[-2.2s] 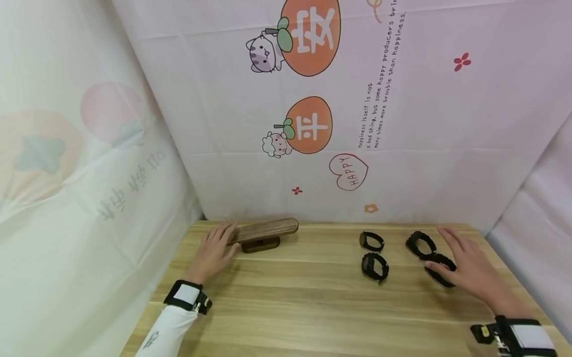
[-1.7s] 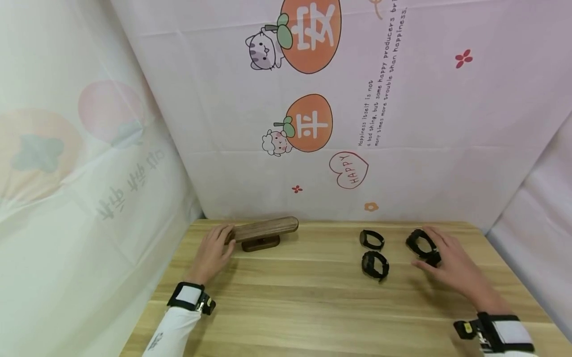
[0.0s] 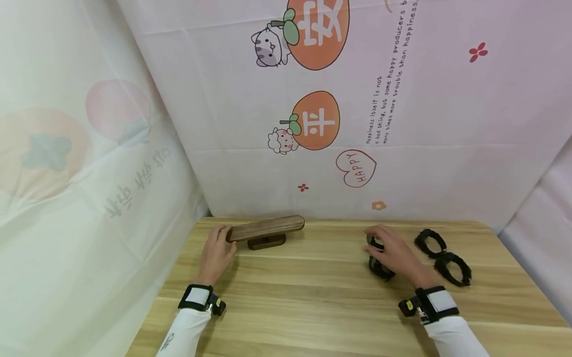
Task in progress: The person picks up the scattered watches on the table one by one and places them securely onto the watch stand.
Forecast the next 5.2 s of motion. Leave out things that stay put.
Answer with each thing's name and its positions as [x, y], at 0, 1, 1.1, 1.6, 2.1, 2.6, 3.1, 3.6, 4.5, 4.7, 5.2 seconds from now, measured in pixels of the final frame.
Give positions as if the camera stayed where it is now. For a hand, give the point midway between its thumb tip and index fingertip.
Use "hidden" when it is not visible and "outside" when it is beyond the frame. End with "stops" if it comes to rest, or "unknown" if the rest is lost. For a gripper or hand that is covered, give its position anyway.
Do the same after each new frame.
wooden T-bar watch stand: [266, 229] [266, 229] [265, 229] [266, 230] [269, 230] [275, 232] [283, 233] [290, 235] [301, 237] [304, 237] [312, 238]
left hand: [239, 234] [237, 235] [237, 235] [237, 236] [240, 237] [246, 237] [253, 238] [260, 239] [272, 238] [275, 238] [283, 238]
right hand: [369, 241] [338, 237] [337, 237] [331, 236] [330, 238] [331, 236] [332, 234] [334, 235] [342, 237] [345, 238] [354, 240]

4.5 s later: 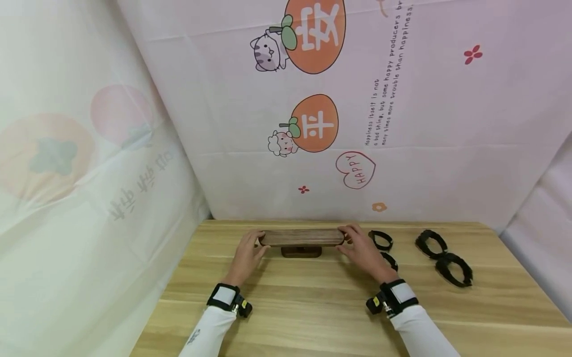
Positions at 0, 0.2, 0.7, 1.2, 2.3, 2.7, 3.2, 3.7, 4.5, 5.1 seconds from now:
wooden T-bar watch stand: [301, 238] [304, 239] [313, 240] [319, 240] stops
left hand: [273, 239] [276, 239] [284, 239] [290, 240] stops
right hand: [343, 238] [346, 239] [354, 241] [361, 242] [366, 244] [370, 246] [377, 259] stops

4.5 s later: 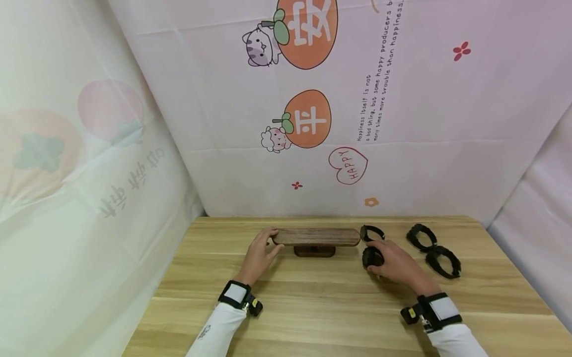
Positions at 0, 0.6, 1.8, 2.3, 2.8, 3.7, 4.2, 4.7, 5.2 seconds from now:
chunky black wristwatch: [373, 257] [373, 256] [372, 251] [371, 247] [371, 245] [369, 241] [365, 239] [361, 238] [359, 238]
right hand: [372, 256] [373, 253] [376, 249] [375, 245] [377, 243] [375, 239] [370, 238] [367, 237] [365, 236]

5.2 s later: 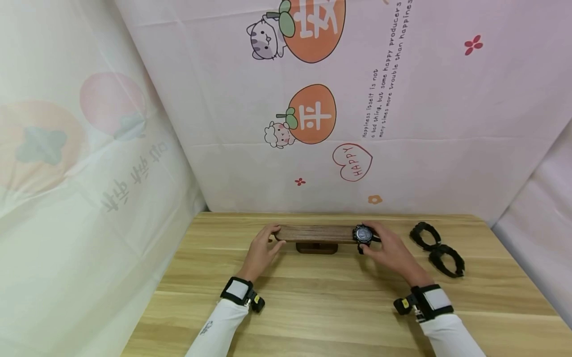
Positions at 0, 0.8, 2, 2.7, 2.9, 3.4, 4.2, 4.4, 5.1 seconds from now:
chunky black wristwatch: [363, 236] [358, 235] [351, 234] [348, 234] [347, 234] [344, 234] [338, 234] [337, 233] [332, 234]
right hand: [368, 234] [363, 233] [356, 233] [352, 233] [351, 233] [348, 233] [343, 233] [342, 233] [338, 233]

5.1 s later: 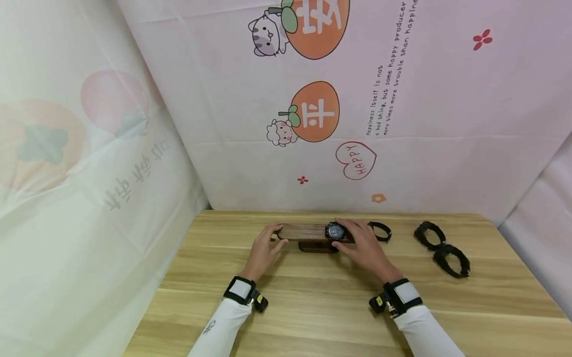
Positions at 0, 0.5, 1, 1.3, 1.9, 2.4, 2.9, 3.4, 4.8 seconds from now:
right hand: [340, 232] [338, 232] [338, 232] [338, 232] [347, 231] [368, 231] [377, 231] stops

